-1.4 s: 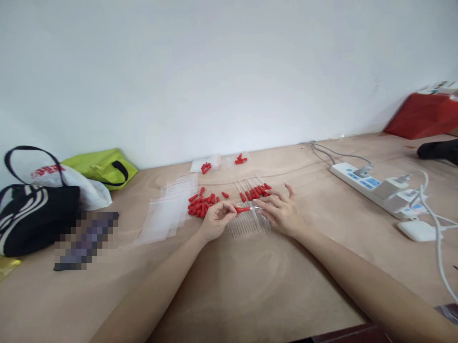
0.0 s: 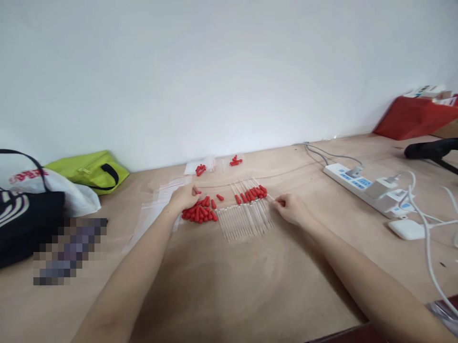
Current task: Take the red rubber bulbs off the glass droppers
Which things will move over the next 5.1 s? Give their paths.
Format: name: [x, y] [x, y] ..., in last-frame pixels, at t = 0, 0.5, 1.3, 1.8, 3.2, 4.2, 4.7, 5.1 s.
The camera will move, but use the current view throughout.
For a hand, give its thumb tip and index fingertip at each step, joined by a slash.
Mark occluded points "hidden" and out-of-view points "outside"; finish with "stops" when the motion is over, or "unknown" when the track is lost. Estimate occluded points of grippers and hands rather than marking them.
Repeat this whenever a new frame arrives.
red rubber bulb: [238, 200] [238, 200] [238, 192] [234, 210] [221, 211] [225, 213] [249, 209] [270, 199]
glass dropper tube: [233, 190] [236, 187] [241, 184] [250, 200] [258, 210] [253, 211] hidden hidden
left hand: [199, 196]/[198, 195] [242, 197]/[239, 199] [239, 197]/[236, 202] [230, 215]/[229, 214] [218, 212]/[219, 216] [225, 217]/[221, 215] [249, 211]/[245, 208] [240, 197]/[233, 201]
right hand: [276, 203]/[274, 206] [268, 207]/[267, 206] [272, 204]/[269, 209] [278, 192]/[274, 192] [263, 211]/[260, 212] [253, 213]/[253, 211] [256, 207]/[253, 205] [274, 200]/[275, 203]

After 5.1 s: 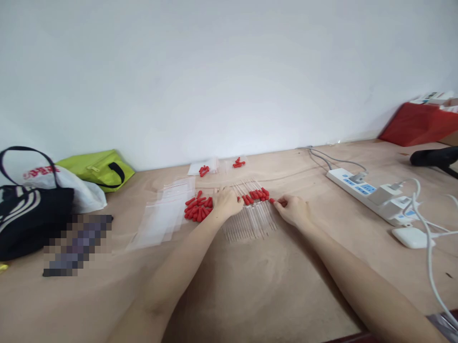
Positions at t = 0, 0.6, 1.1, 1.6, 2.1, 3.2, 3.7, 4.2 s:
red rubber bulb: [243, 200] [244, 200] [230, 208] [243, 217] [242, 221] [224, 202] [238, 211] [273, 193]
glass dropper tube: hidden hidden [246, 201] [252, 218] [251, 222] [257, 210] hidden hidden
left hand: [242, 198]/[235, 202] [244, 195]/[237, 198] [228, 212]/[227, 215] [240, 221]/[243, 215] [239, 219]/[238, 232] [227, 208]/[227, 203] [239, 217]/[238, 211] [270, 234]/[264, 208]
right hand: [276, 202]/[277, 206] [274, 202]/[274, 207] [269, 205]/[266, 194] [251, 220]/[249, 217] [256, 220]/[251, 221] [261, 209]/[257, 205] [255, 204]/[253, 203] [274, 193]/[273, 196]

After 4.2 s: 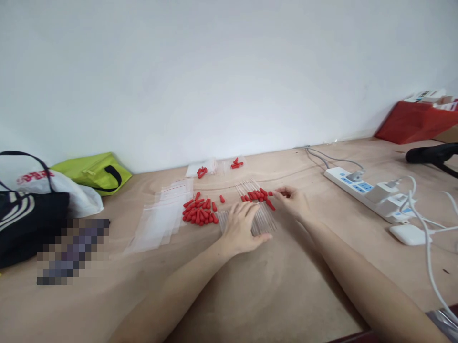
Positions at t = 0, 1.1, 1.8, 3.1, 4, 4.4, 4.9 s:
red rubber bulb: [271, 193] [276, 205] stops
red rubber bulb: [243, 198] hidden [240, 197] [232, 234] [207, 203] hidden hidden
glass dropper tube: [239, 189] hidden [250, 191] [244, 232] [243, 216] hidden hidden
left hand: [269, 235]/[263, 209] [261, 196]/[257, 195] [237, 200]/[235, 200] [234, 232]/[231, 240] [216, 202]/[212, 200] [240, 197]/[238, 199] [259, 196]/[249, 200]
right hand: [272, 194]/[272, 196] [279, 197]/[279, 201] [275, 195]/[274, 192] [251, 231]/[249, 230] [244, 220]/[244, 221] [235, 242]/[240, 224] [237, 242]/[241, 220]

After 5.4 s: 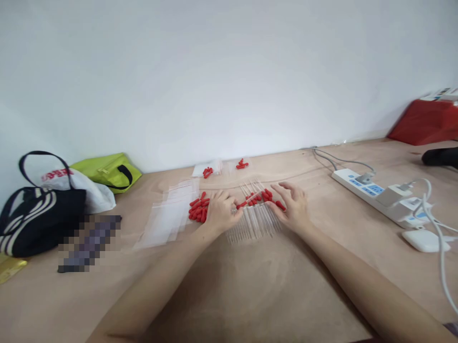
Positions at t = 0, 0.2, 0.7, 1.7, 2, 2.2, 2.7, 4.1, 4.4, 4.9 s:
red rubber bulb: [241, 205] [241, 219] [242, 220] [206, 193] hidden hidden hidden hidden hidden hidden
glass dropper tube: [255, 197] [255, 216] [252, 221] [273, 208] hidden hidden hidden hidden hidden hidden
red rubber bulb: hidden [249, 201] [249, 201] [249, 201] [249, 201] [249, 201] [253, 198] [242, 228] [242, 231] [241, 233]
glass dropper tube: hidden hidden hidden [244, 191] [244, 191] [244, 191] hidden [252, 229] stops
left hand: [240, 207]/[238, 207] [239, 220]/[236, 220] [243, 223]/[245, 218] [209, 197]/[208, 195] [220, 194]/[216, 196] [237, 196]/[232, 200] [254, 197]/[248, 201] [243, 229]/[244, 228] [241, 230]/[241, 231] [237, 231]/[236, 237]
right hand: [269, 203]/[272, 189] [258, 218]/[255, 205] [255, 220]/[251, 220] [275, 207]/[269, 206] [275, 210]/[271, 210] [271, 214]/[269, 212] [259, 220]/[266, 208] [255, 228]/[252, 226] [255, 230]/[252, 229] [255, 231]/[253, 233]

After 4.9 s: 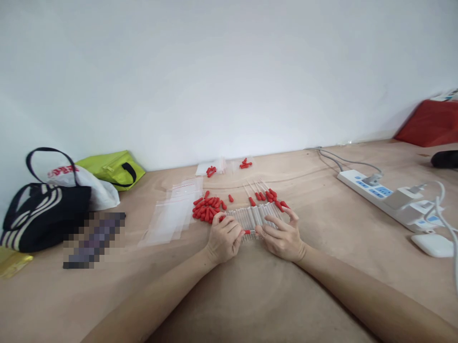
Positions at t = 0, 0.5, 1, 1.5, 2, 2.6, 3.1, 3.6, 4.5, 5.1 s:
red rubber bulb: [247, 232] [245, 232] [245, 230] [242, 234] [207, 198] [205, 196] hidden hidden hidden hidden
glass dropper tube: [255, 232] [254, 231] [254, 230] [252, 233] [264, 209] [258, 216] hidden hidden hidden hidden
red rubber bulb: [252, 202] [252, 202] [252, 202] [252, 202] [252, 202] [252, 202] [252, 202] [242, 189] [241, 234] [243, 238]
glass dropper tube: [247, 191] [247, 191] [247, 191] [247, 191] [247, 191] [247, 191] [245, 184] [244, 177] [252, 233] [251, 238]
left hand: [242, 230]/[241, 237] [244, 232]/[244, 233] [243, 230]/[242, 234] [239, 231]/[236, 241] [207, 202]/[209, 200] [212, 195]/[205, 194] [254, 198]/[245, 203] [247, 190]/[244, 196] [243, 237]/[244, 228] [240, 237]/[241, 238]
right hand: [261, 231]/[258, 233] [261, 231]/[258, 231] [259, 229]/[256, 228] [259, 232]/[255, 232] [268, 213]/[262, 208] [259, 217]/[255, 214] [245, 234]/[250, 218] [273, 205]/[271, 204] [256, 233]/[251, 230] [259, 237]/[255, 236]

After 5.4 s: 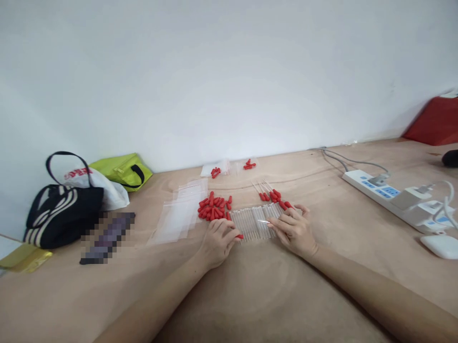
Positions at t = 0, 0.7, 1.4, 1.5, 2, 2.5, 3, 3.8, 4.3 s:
red rubber bulb: [239, 236] [214, 194] hidden hidden hidden hidden hidden hidden hidden
glass dropper tube: [264, 222] [255, 217] hidden hidden hidden hidden hidden hidden hidden
red rubber bulb: [262, 197] [262, 197] [262, 197] [261, 197] [258, 194] [236, 223] [247, 224] [218, 227] [215, 193]
glass dropper tube: [257, 188] [257, 188] hidden hidden hidden [250, 219] [260, 224] [262, 229] [254, 219]
left hand: [237, 236]/[239, 235] [219, 197]/[218, 197] [261, 196]/[256, 200] [266, 196]/[260, 201] [258, 192]/[253, 195] [232, 228]/[231, 228] [246, 229]/[247, 223] [223, 227]/[227, 230] [218, 194]/[218, 189]
right hand: [271, 224]/[268, 223] [254, 218]/[252, 218] [274, 209]/[276, 211] [281, 205]/[281, 210] [258, 253]/[256, 220] [264, 223]/[265, 202] [262, 225]/[258, 223] [267, 230]/[263, 230] [255, 217]/[251, 217]

